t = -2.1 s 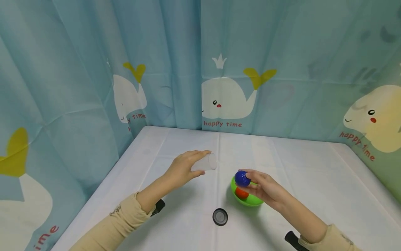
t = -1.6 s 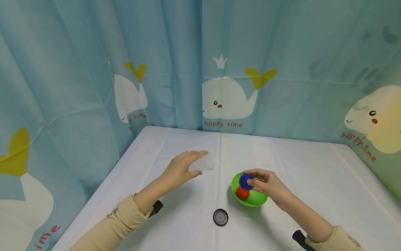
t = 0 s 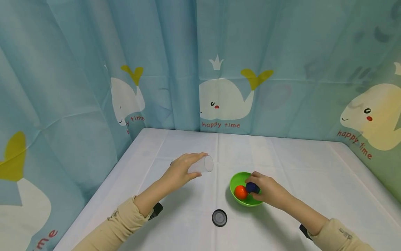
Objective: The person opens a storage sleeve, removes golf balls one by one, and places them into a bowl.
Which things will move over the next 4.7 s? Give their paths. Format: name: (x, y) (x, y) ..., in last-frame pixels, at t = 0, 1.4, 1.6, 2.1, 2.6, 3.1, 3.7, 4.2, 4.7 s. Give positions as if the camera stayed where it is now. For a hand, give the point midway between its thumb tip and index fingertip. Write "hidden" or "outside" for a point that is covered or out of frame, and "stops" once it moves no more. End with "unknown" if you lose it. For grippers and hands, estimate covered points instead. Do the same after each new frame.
clear plastic storage tube: (196, 166) (201, 169) (202, 168) (201, 169) (201, 169) (202, 168) (202, 169) (205, 169) (206, 170)
left hand: (204, 165) (208, 169) (209, 169) (207, 169) (207, 169) (208, 169) (210, 169) (214, 172) (217, 173)
right hand: (249, 191) (250, 196) (249, 193) (246, 187) (241, 181) (239, 173) (236, 171) (231, 171) (229, 171)

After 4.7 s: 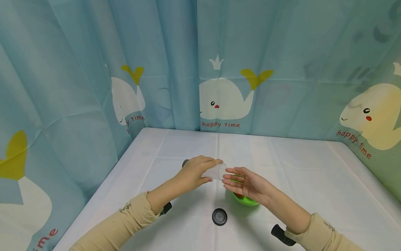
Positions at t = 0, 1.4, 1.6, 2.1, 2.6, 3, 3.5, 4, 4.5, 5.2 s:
clear plastic storage tube: (206, 169) (204, 157) (203, 157) (204, 158) (204, 162) (204, 164) (202, 166) (202, 169) (198, 166) (196, 176)
orange golf ball: hidden hidden (220, 168) (234, 176) (236, 176) (237, 175) (237, 176) (239, 175) (241, 174) (244, 175)
left hand: (217, 172) (217, 164) (217, 164) (218, 164) (216, 167) (214, 168) (210, 167) (206, 170) (202, 167) (200, 171)
right hand: (230, 170) (226, 166) (226, 167) (226, 165) (230, 166) (232, 169) (229, 174) (232, 177) (235, 175) (238, 177)

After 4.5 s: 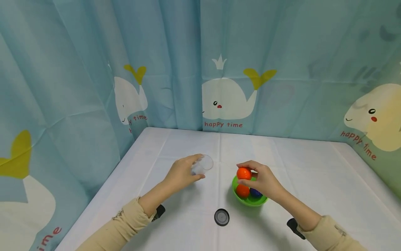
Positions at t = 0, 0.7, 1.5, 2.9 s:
clear plastic storage tube: (200, 167) (198, 176) (196, 176) (195, 176)
orange golf ball: (244, 174) (246, 176) (248, 179) (249, 182)
left hand: (204, 167) (202, 172) (199, 172) (197, 173)
right hand: (238, 176) (241, 178) (243, 181) (246, 183)

